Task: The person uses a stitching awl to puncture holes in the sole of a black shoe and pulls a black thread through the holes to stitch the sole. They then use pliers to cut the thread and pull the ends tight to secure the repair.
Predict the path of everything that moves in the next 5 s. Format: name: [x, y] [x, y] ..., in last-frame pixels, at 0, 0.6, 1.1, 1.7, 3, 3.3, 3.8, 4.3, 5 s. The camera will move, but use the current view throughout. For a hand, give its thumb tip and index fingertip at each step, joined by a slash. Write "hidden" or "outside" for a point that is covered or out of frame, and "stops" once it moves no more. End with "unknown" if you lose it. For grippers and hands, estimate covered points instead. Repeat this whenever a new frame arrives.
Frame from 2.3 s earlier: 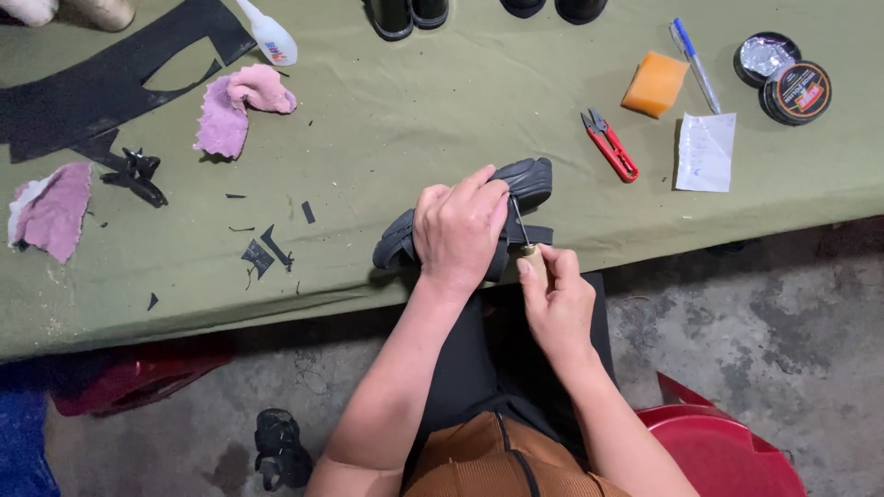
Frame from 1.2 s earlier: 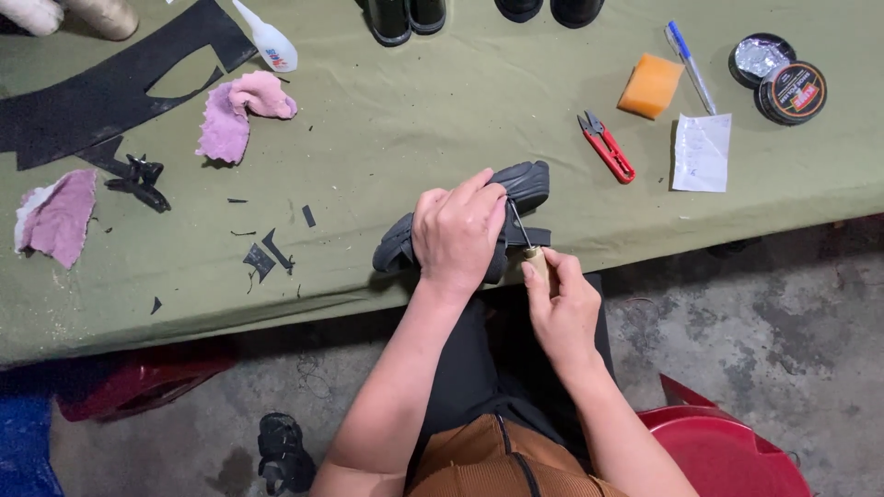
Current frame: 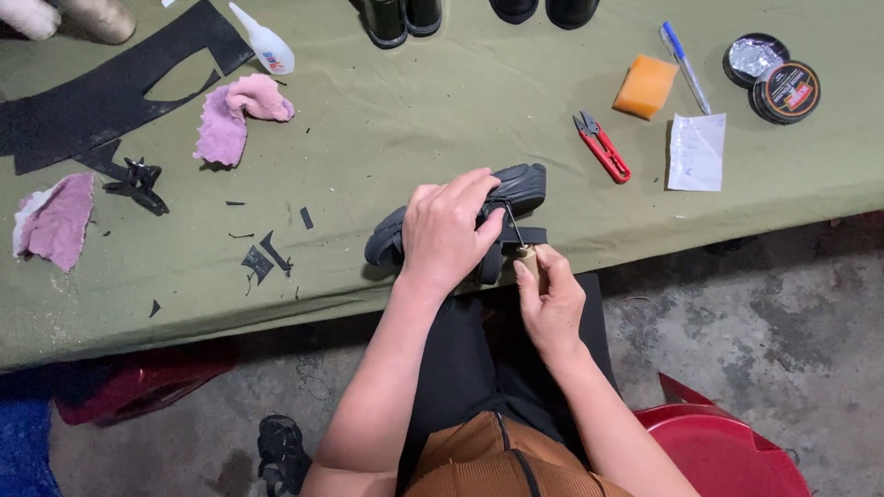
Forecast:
wooden-handled stitching awl: [526, 258] [521, 261] [529, 257] [541, 256] [541, 261] [537, 262] [562, 230] [570, 151] [580, 161]
right hand: [517, 265]/[536, 251] [526, 267]/[518, 261] [527, 266]/[528, 251] [548, 259]/[535, 253] [555, 256]/[529, 278] [545, 267]/[528, 276] [573, 248]/[593, 224] [596, 112]/[612, 119] [625, 124]/[625, 132]

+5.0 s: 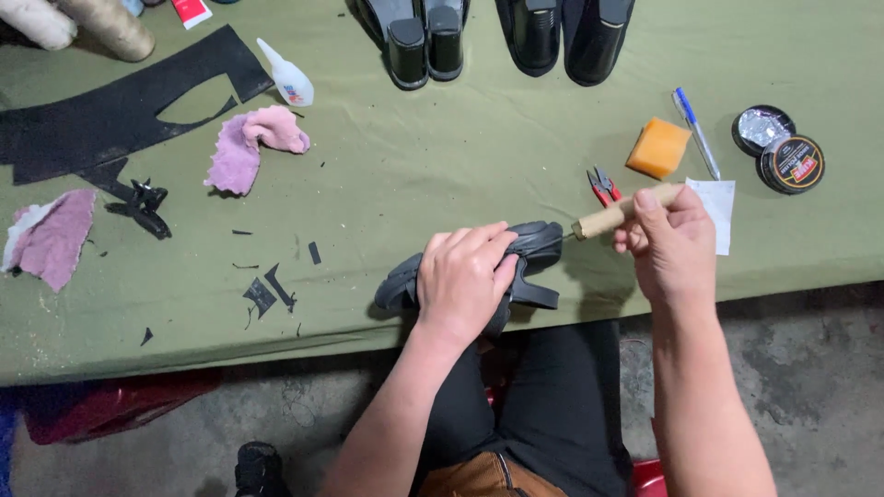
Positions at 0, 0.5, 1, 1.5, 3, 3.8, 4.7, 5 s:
black sandal: [472, 272] [471, 270] [481, 263] [488, 258] [460, 262] [472, 262] stops
wooden-handled stitching awl: [597, 224] [598, 233] [605, 231] [606, 215] [576, 266] [596, 235] [586, 257] [580, 266]
left hand: [513, 257]/[512, 238] [515, 254]/[514, 236] [520, 245]/[523, 227] [525, 240]/[528, 222] [499, 245]/[496, 226] [513, 234]/[507, 216] [515, 247]/[510, 225] [515, 247]/[509, 223]
right hand: [644, 194]/[643, 200] [639, 208]/[638, 212] [642, 214]/[636, 217] [637, 194]/[628, 196] [612, 277]/[623, 260] [639, 226]/[631, 221] [616, 259]/[621, 262] [582, 287]/[596, 260]

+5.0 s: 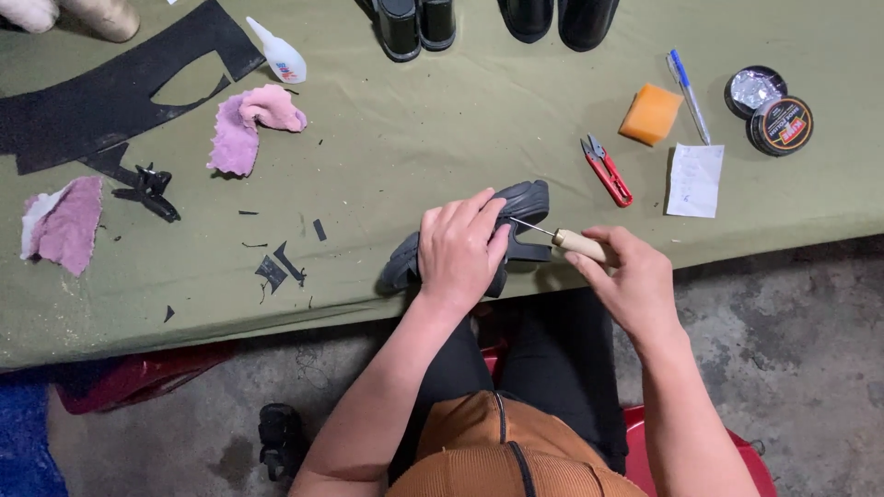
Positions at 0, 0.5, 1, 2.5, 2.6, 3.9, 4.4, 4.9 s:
wooden-handled stitching awl: [569, 240] [567, 247] [588, 213] [554, 189] stops
left hand: [507, 225]/[501, 202] [502, 220]/[502, 202] [497, 217]/[498, 203] [513, 241]/[504, 242] [513, 241]/[505, 245] [501, 229]/[503, 210] [500, 229]/[502, 210] [477, 213]/[494, 188]
right hand: [571, 259]/[585, 233] [563, 260]/[564, 241] [587, 230]/[590, 198] [522, 233]/[517, 232] [520, 232]/[521, 232] [544, 227]/[547, 237] [547, 225]/[550, 236] [547, 217]/[551, 218]

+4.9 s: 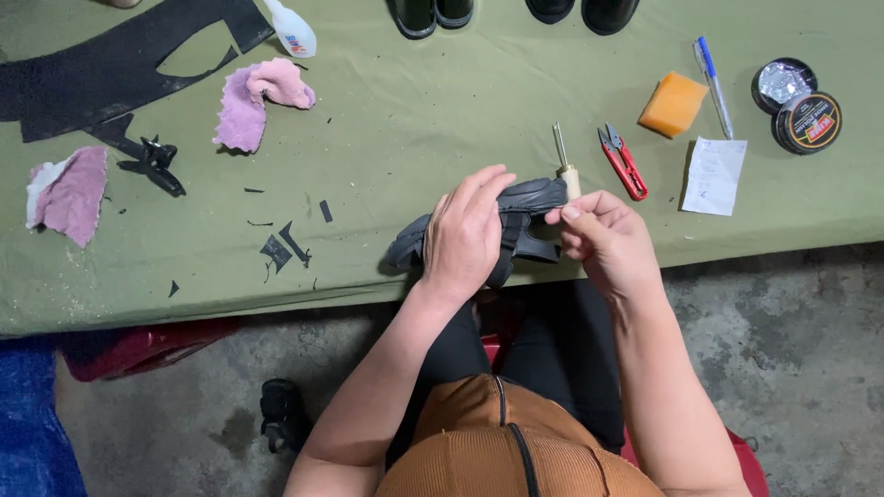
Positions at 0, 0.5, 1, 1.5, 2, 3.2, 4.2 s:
black sandal: [478, 229] [476, 229] [481, 234] [487, 238] [488, 243] [421, 194] [418, 202]
black thread: [541, 222] [606, 232] [556, 245] [556, 245] hidden hidden [485, 217]
left hand: [490, 203]/[510, 177] [467, 202]/[487, 160] [466, 209]/[479, 171] [466, 217]/[477, 187] [477, 266]/[458, 225] [403, 238]/[375, 169] [464, 233]/[461, 172]
right hand: [563, 209]/[566, 211] [675, 236]/[681, 244] [608, 267]/[621, 242] [542, 269]/[546, 250] [542, 273]/[549, 244] [476, 232]/[484, 202] [512, 212]/[500, 209]

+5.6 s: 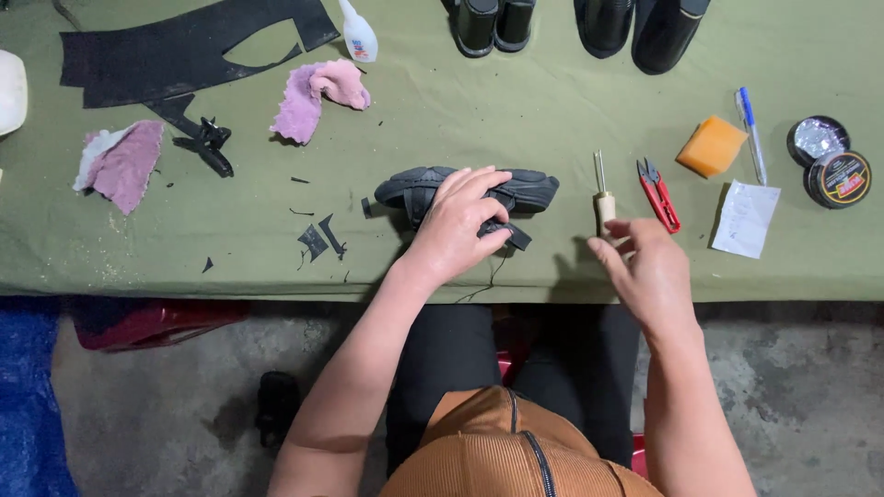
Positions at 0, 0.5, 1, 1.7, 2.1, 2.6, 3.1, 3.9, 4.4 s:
black sandal: [467, 199] [466, 187] [467, 178] [473, 180] [465, 166] [466, 165] stops
wooden-handled stitching awl: [605, 207] [601, 208] [565, 230] [555, 230] [541, 217] [529, 216] stops
left hand: [505, 235]/[500, 223] [504, 226]/[497, 205] [496, 202]/[496, 187] [513, 196]/[505, 189] [502, 181]/[504, 135] stops
right hand: [592, 242]/[609, 230] [593, 229]/[614, 206] [568, 250]/[571, 227] [555, 236]/[549, 223] [546, 217]/[534, 210] [527, 218]/[529, 208] [534, 218]/[533, 205] [518, 218]/[523, 205] [523, 221]/[525, 210]

